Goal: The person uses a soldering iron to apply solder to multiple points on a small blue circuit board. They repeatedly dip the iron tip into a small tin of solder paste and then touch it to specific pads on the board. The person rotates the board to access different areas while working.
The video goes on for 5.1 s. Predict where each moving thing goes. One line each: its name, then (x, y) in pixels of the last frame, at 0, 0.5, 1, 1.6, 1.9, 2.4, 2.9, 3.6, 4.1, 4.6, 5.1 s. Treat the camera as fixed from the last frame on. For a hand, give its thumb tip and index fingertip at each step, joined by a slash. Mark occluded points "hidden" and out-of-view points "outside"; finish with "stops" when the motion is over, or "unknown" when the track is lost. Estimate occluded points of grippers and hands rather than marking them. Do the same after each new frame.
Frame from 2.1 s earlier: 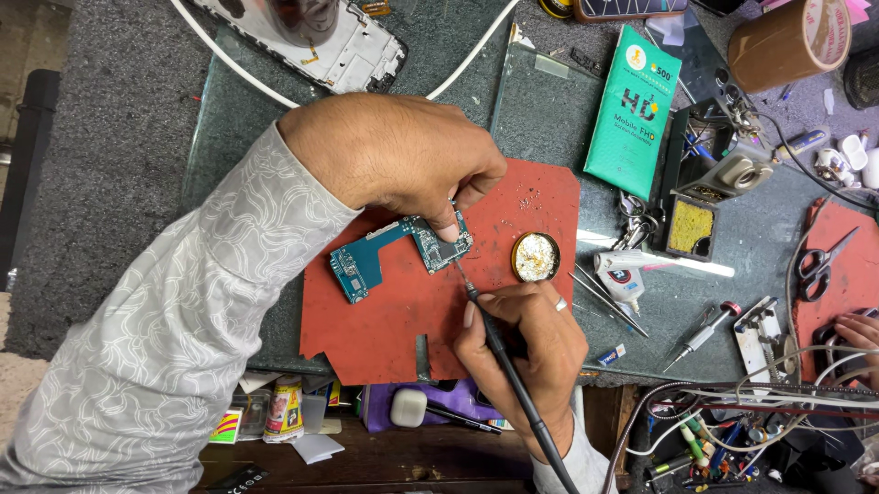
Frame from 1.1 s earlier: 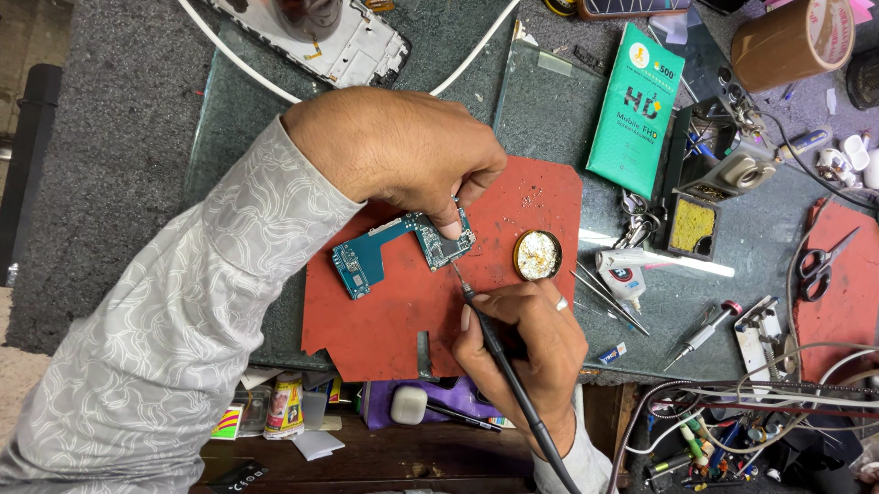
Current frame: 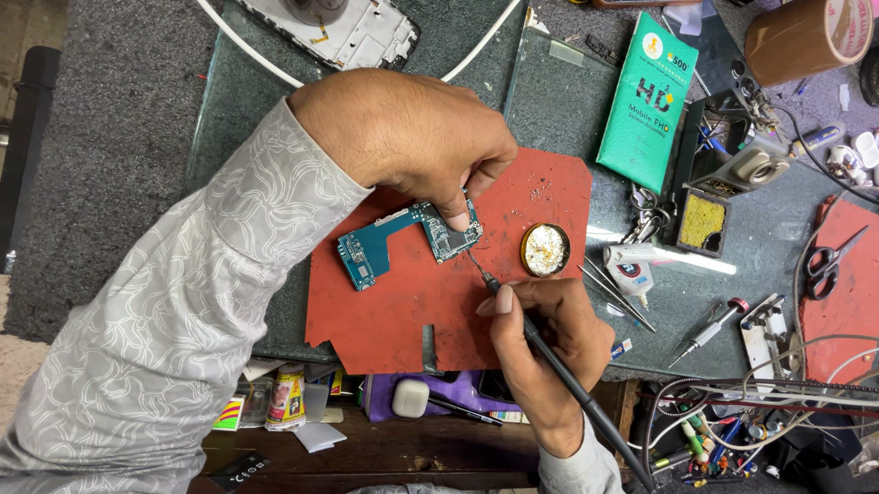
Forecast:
small blue circuit board: (401, 224) (400, 225) (401, 252) stops
black soldering iron: (559, 368) (568, 358) (545, 371) (541, 367) (531, 369) (525, 373) (520, 374) stops
left hand: (457, 224)/(461, 184) (454, 229)/(462, 188) (456, 233)/(434, 189) (456, 235)/(428, 194) (457, 234)/(429, 193) (457, 233)/(434, 190) (453, 234)/(429, 191) (457, 230)/(435, 188) stops
right hand: (505, 291)/(518, 296) (509, 290)/(532, 285) (489, 288)/(519, 298) (487, 283)/(513, 291) (484, 285)/(511, 294) (476, 291)/(506, 304) (473, 293)/(500, 305) (472, 299)/(495, 302) (470, 300)/(495, 309) (474, 294)/(503, 307) (471, 297)/(496, 312)

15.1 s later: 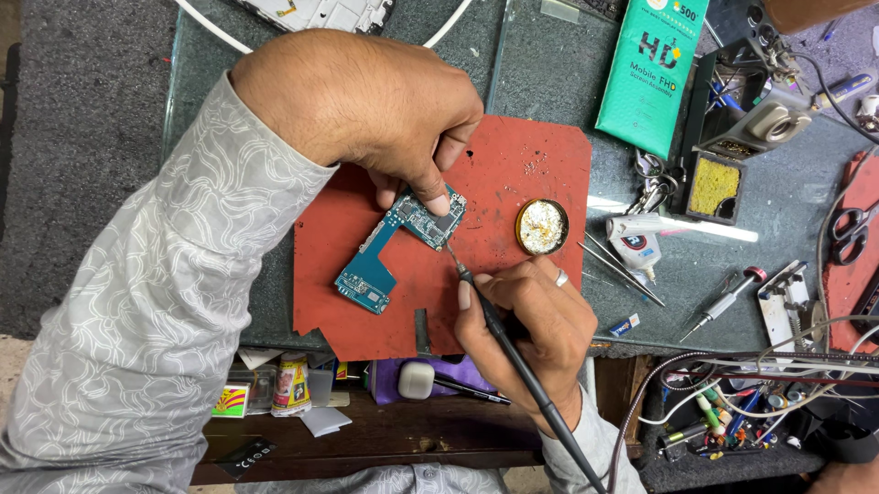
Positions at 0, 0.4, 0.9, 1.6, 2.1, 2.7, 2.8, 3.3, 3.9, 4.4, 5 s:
black soldering iron: (522, 366) (519, 369) (521, 370) (519, 369) (518, 370) (521, 368) (522, 366) (569, 344) (570, 340) (562, 338) (562, 339)
right hand: (468, 286)/(490, 298) (465, 288)/(486, 303) (466, 292)/(484, 304) (465, 291)/(483, 303) (464, 293)/(483, 305) (468, 288)/(484, 300) (469, 288)/(486, 293) (498, 269)/(511, 263) (490, 265)/(502, 256) stops

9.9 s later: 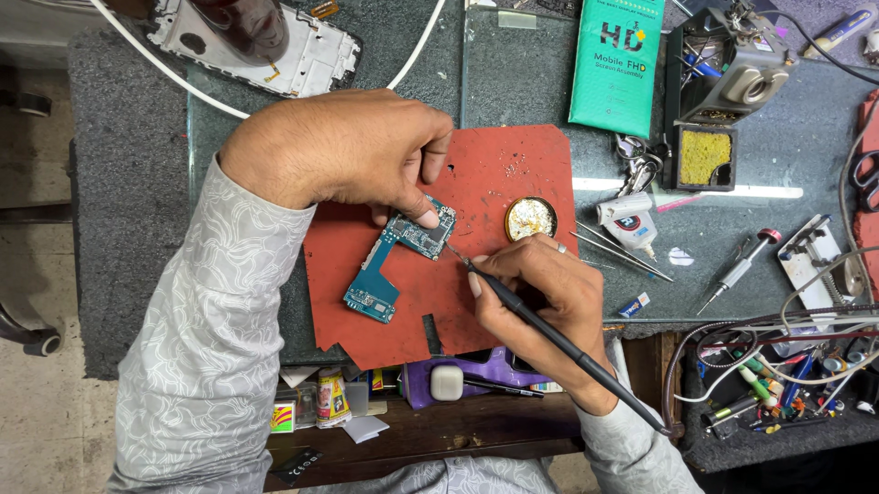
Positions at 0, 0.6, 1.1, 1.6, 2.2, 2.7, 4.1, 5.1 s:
black soldering iron: (558, 339) (556, 338) (557, 341) (557, 341) (627, 322) (620, 317) (508, 372) (508, 370)
right hand: (477, 283)/(485, 273) (474, 284)/(484, 274) (473, 285)/(483, 276) (472, 283)/(482, 276) (556, 239)/(569, 245) (553, 235)/(567, 241) (455, 288)/(471, 294) (456, 285)/(474, 296)

